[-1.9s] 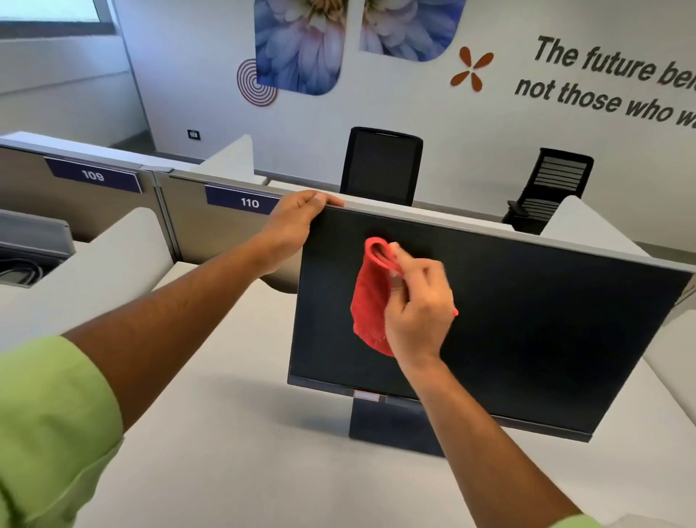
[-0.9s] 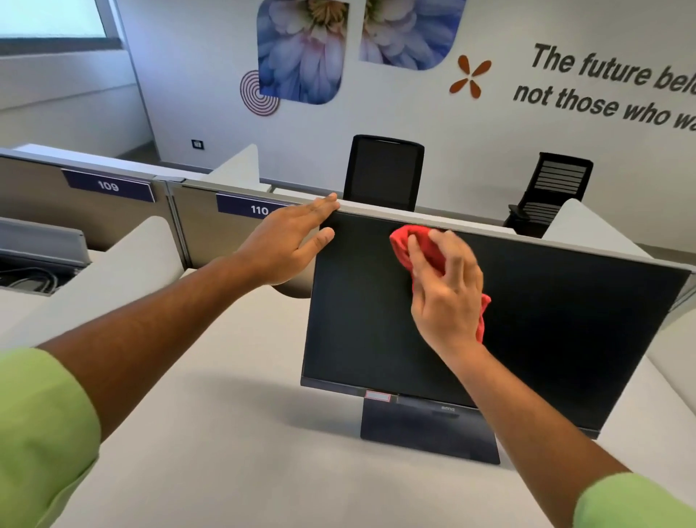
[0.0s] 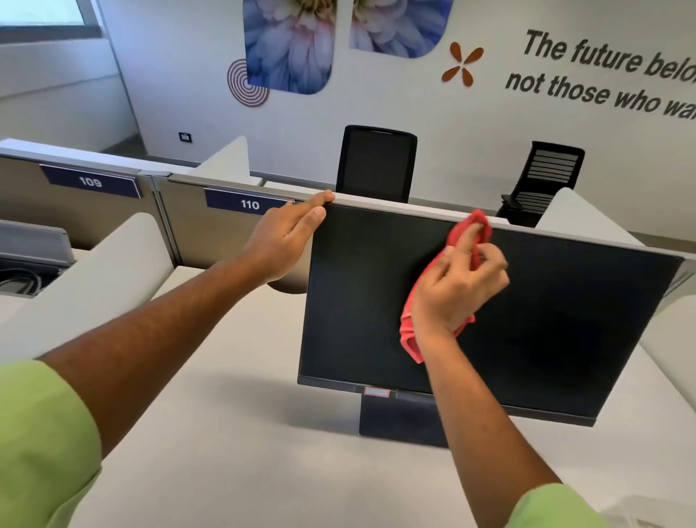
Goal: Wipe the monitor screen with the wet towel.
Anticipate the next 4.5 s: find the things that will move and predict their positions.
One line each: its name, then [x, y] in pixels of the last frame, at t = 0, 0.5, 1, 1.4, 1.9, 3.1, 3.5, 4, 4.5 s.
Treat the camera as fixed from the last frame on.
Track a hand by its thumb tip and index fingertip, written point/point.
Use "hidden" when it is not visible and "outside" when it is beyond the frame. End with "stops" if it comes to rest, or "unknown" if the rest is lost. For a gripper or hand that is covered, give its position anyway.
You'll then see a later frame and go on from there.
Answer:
red towel: [435, 281] [383, 292] [379, 370] [393, 299] [394, 330] [427, 379] [426, 323] [449, 329] [466, 394]
left hand: [318, 208]/[331, 194] [312, 202]/[330, 205] [310, 204]/[319, 199] [321, 199]/[331, 195] [311, 208]/[319, 197] [321, 215]/[317, 191] [339, 214]/[330, 188] [336, 218]/[325, 186] [335, 218]/[325, 189]
right hand: [457, 252]/[480, 229] [328, 275]/[311, 245] [327, 381]/[295, 360] [362, 298]/[336, 279] [357, 328]/[328, 305] [383, 380]/[350, 360] [415, 326]/[384, 316] [429, 332]/[400, 315] [439, 404]/[408, 381]

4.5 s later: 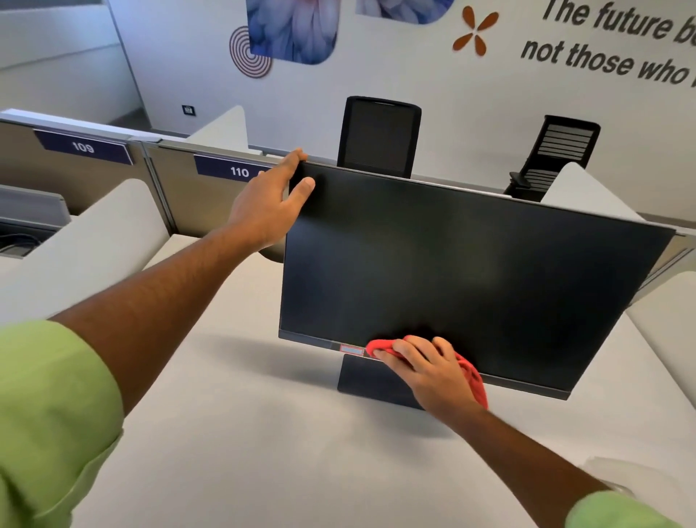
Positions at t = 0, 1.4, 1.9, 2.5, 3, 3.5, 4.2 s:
red towel: [440, 357] [399, 351] [474, 367] [551, 388] [534, 281] [428, 291] [439, 221]
left hand: [308, 177]/[301, 148] [309, 178]/[300, 150] [313, 182]/[302, 150] [314, 186]/[302, 153] [337, 176]/[311, 160] [339, 173]/[311, 150] [356, 182]/[341, 161]
right hand: [415, 366]/[385, 343] [355, 357]/[330, 332] [445, 382]/[409, 353] [532, 420]/[494, 374] [542, 243]/[552, 215] [387, 294]/[382, 260] [437, 205]/[444, 165]

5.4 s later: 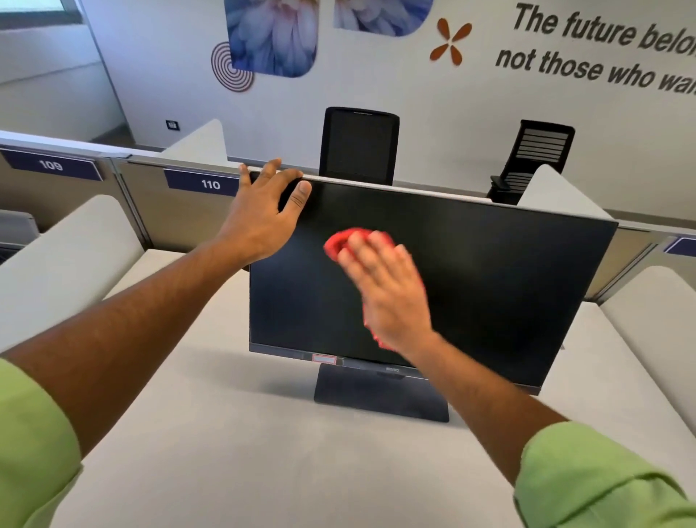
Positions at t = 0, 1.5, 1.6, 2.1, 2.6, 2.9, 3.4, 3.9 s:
red towel: [368, 272] [475, 311] [499, 255] [469, 340] [495, 344] [571, 233] [508, 362] [423, 381]
left hand: [306, 184]/[299, 176] [297, 198]/[292, 180] [298, 197]/[293, 180] [298, 199]/[299, 177] [294, 205]/[293, 178] [292, 207]/[292, 178] [289, 206]/[285, 181] [303, 208]/[296, 180]
right hand: [376, 280]/[352, 247] [492, 318]/[461, 311] [522, 269]/[492, 255] [479, 357]/[464, 339] [508, 355]/[490, 343] [591, 237]/[569, 225] [519, 347]/[527, 335] [442, 372]/[450, 355]

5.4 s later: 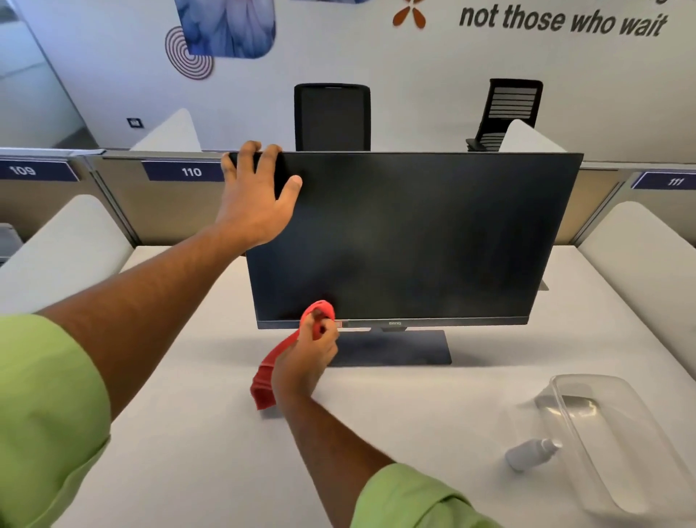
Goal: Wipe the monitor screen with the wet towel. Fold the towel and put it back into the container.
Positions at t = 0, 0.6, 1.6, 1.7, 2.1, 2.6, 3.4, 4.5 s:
red towel: [285, 351] [303, 375] [334, 436] [335, 446] [399, 508] outside outside outside
left hand: [295, 178]/[278, 151] [286, 185]/[275, 144] [296, 379]/[305, 371] [297, 386]/[310, 378] [341, 438]/[357, 440] outside/[387, 478] outside/[377, 484] [378, 505]/[363, 473]
right hand: [305, 334]/[319, 309] [305, 340]/[291, 323] [402, 408]/[385, 389] [399, 419]/[387, 401] [436, 452]/[432, 432] [444, 517]/[461, 465] outside/[383, 466] [406, 505]/[429, 470]

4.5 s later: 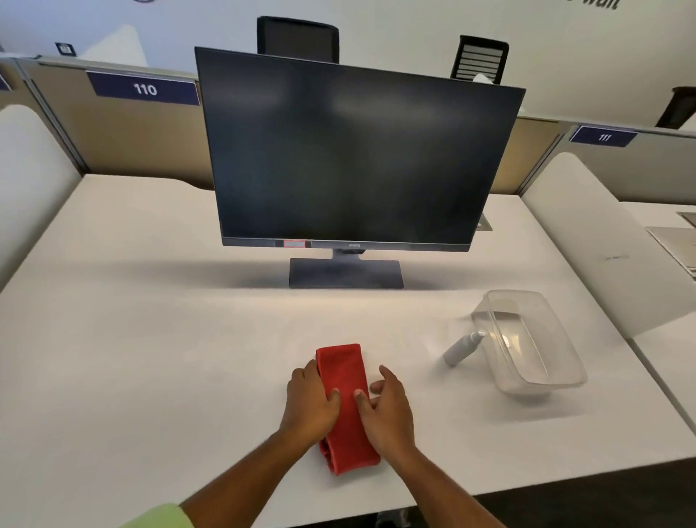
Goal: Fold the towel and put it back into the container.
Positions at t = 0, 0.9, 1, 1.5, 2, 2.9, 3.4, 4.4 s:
red towel: [347, 408] [503, 354] [532, 339] [526, 338] [520, 339] [510, 340] [516, 352] [516, 352]
small white spray bottle: [462, 348] [462, 348] [462, 348] [462, 348] [462, 348] [462, 348] [474, 339] [499, 319]
left hand: [335, 389]/[323, 369] [494, 309]/[475, 299] [520, 303]/[498, 290] [529, 341]/[512, 318] [519, 351]/[514, 330] [515, 365]/[505, 338] [531, 323]/[513, 291] [474, 362]/[441, 325]
right hand: [358, 388]/[380, 365] [508, 325]/[496, 317] [535, 317]/[527, 308] [530, 325]/[518, 318] [502, 342]/[512, 307] [503, 377]/[491, 324] [520, 311]/[513, 298] [518, 315]/[525, 304]

